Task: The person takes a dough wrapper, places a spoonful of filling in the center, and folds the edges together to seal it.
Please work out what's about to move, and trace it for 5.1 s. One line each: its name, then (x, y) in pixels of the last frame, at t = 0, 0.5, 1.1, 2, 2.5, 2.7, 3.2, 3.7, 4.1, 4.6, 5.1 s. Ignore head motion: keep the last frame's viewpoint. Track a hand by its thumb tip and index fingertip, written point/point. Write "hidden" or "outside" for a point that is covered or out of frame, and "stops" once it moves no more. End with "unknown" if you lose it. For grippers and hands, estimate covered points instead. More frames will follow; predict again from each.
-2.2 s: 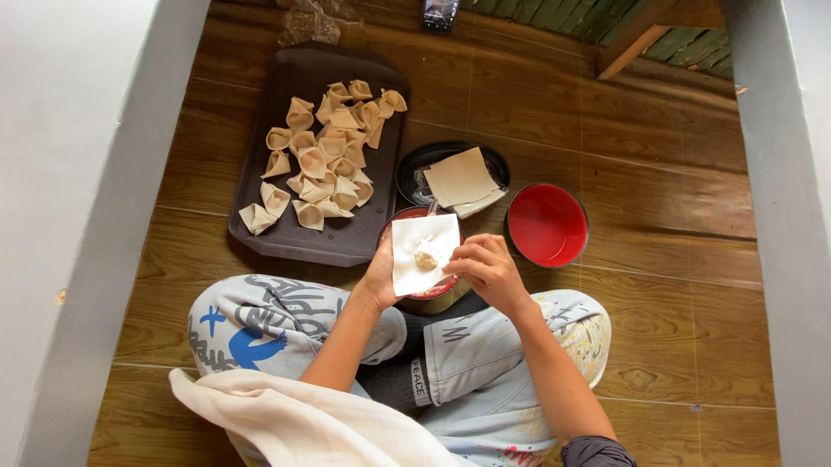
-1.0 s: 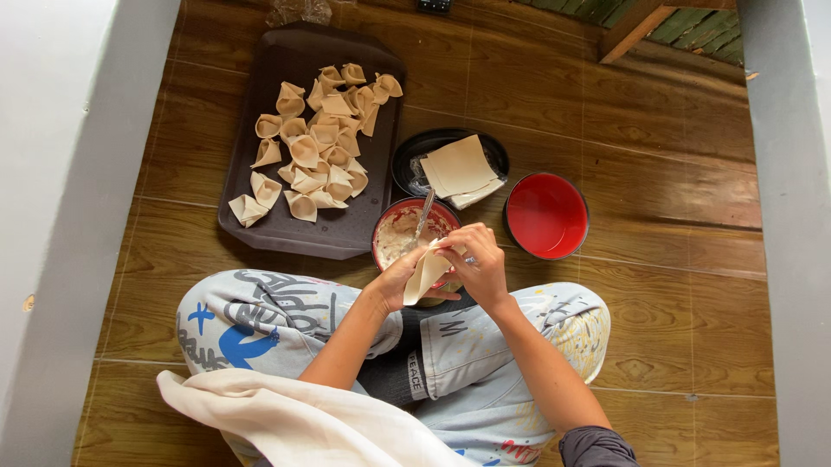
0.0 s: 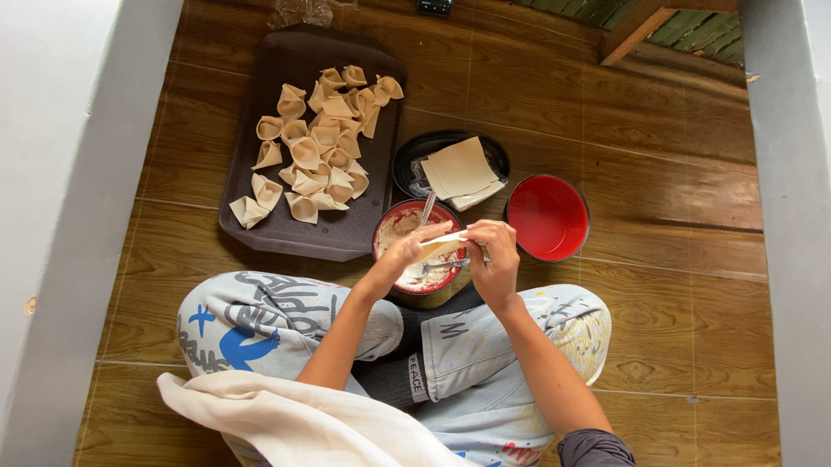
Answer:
left hand: (410, 237)/(448, 226) (439, 261)/(439, 242) (426, 251)/(434, 238) (421, 251)/(427, 240) (417, 249)/(425, 232) (416, 249)/(424, 232) (421, 270)/(416, 244) (430, 277)/(428, 255) (430, 271)/(428, 250) stops
right hand: (463, 239)/(466, 236) (469, 237)/(475, 236) (474, 234)/(482, 235) (438, 262)/(446, 240) (450, 258)/(447, 253) (450, 262)/(447, 253) (459, 248)/(457, 244) (444, 275)/(449, 257) stops

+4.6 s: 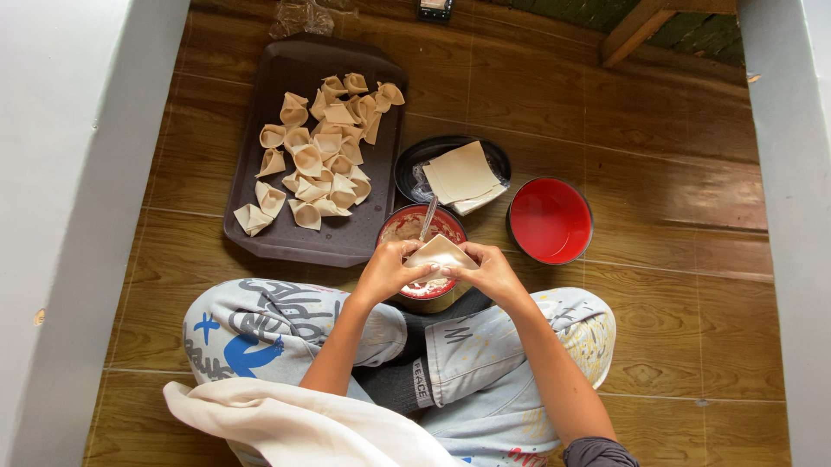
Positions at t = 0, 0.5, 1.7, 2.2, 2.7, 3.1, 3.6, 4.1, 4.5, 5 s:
pale dough wrapper with filling: (439, 256) (441, 258) (433, 260) (432, 276) (429, 245) (432, 251) (437, 265) (436, 264) (432, 250) (439, 251)
left hand: (434, 268)/(426, 251) (433, 269)/(428, 256) (423, 279)/(419, 260) (435, 274)/(439, 266) (423, 243)/(428, 233) (420, 243)/(431, 241) (434, 256)/(440, 253) (431, 254)/(437, 251) (422, 242)/(430, 237) (432, 251)/(433, 248)
right hand: (443, 272)/(448, 263) (444, 271)/(448, 261) (458, 261)/(453, 248) (447, 263)/(446, 253) (449, 256)/(446, 235) (453, 260)/(445, 239) (453, 269)/(441, 258) (453, 264)/(446, 255) (450, 253)/(454, 232) (449, 250)/(446, 240)

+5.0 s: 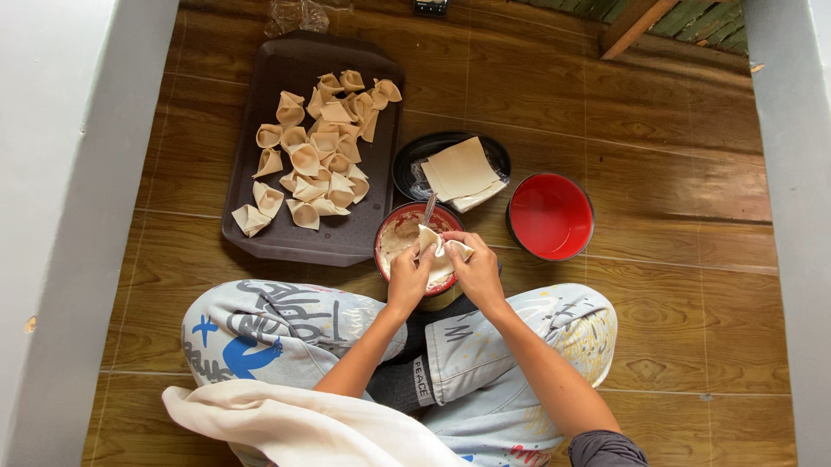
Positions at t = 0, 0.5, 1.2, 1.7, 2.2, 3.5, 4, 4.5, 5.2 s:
pale dough wrapper with filling: (439, 246) (437, 241) (433, 242) (432, 256) (429, 263) (413, 256) (412, 246) (410, 252) (424, 259)
left hand: (432, 246)/(433, 243) (428, 245)/(430, 233) (412, 254)/(423, 235) (413, 240)/(434, 230) (421, 240)/(434, 238) (407, 227)/(418, 229) (392, 227)/(420, 233) (385, 226)/(412, 229) (411, 235)/(428, 244)
right hand: (449, 245)/(445, 235) (442, 246)/(450, 231) (443, 252)/(433, 242) (443, 252)/(439, 244) (436, 259)/(433, 253) (538, 225)/(551, 225) (415, 271)/(410, 246) (424, 259)/(426, 235) (427, 251)/(436, 245)

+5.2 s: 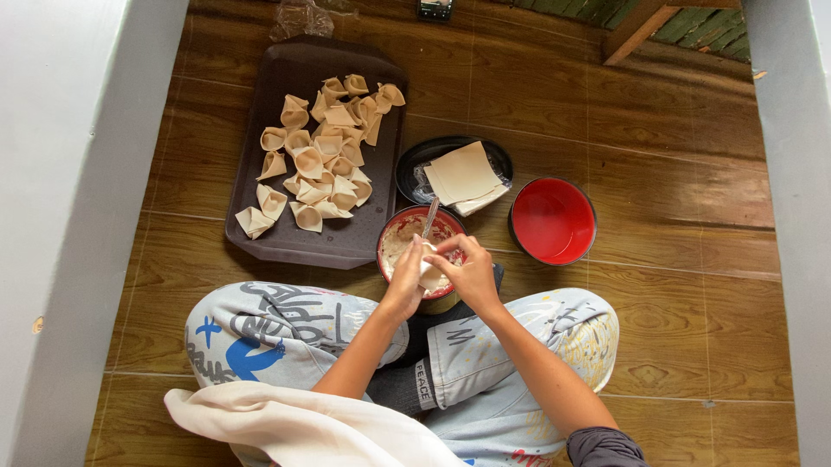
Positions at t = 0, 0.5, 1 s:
pale dough wrapper with filling: (427, 262) (413, 252) (426, 265)
left hand: (415, 238)/(431, 248) (398, 231)/(423, 235) (411, 236)/(433, 242)
right hand: (430, 255)/(439, 248) (417, 276)/(414, 255) (436, 257)/(435, 250)

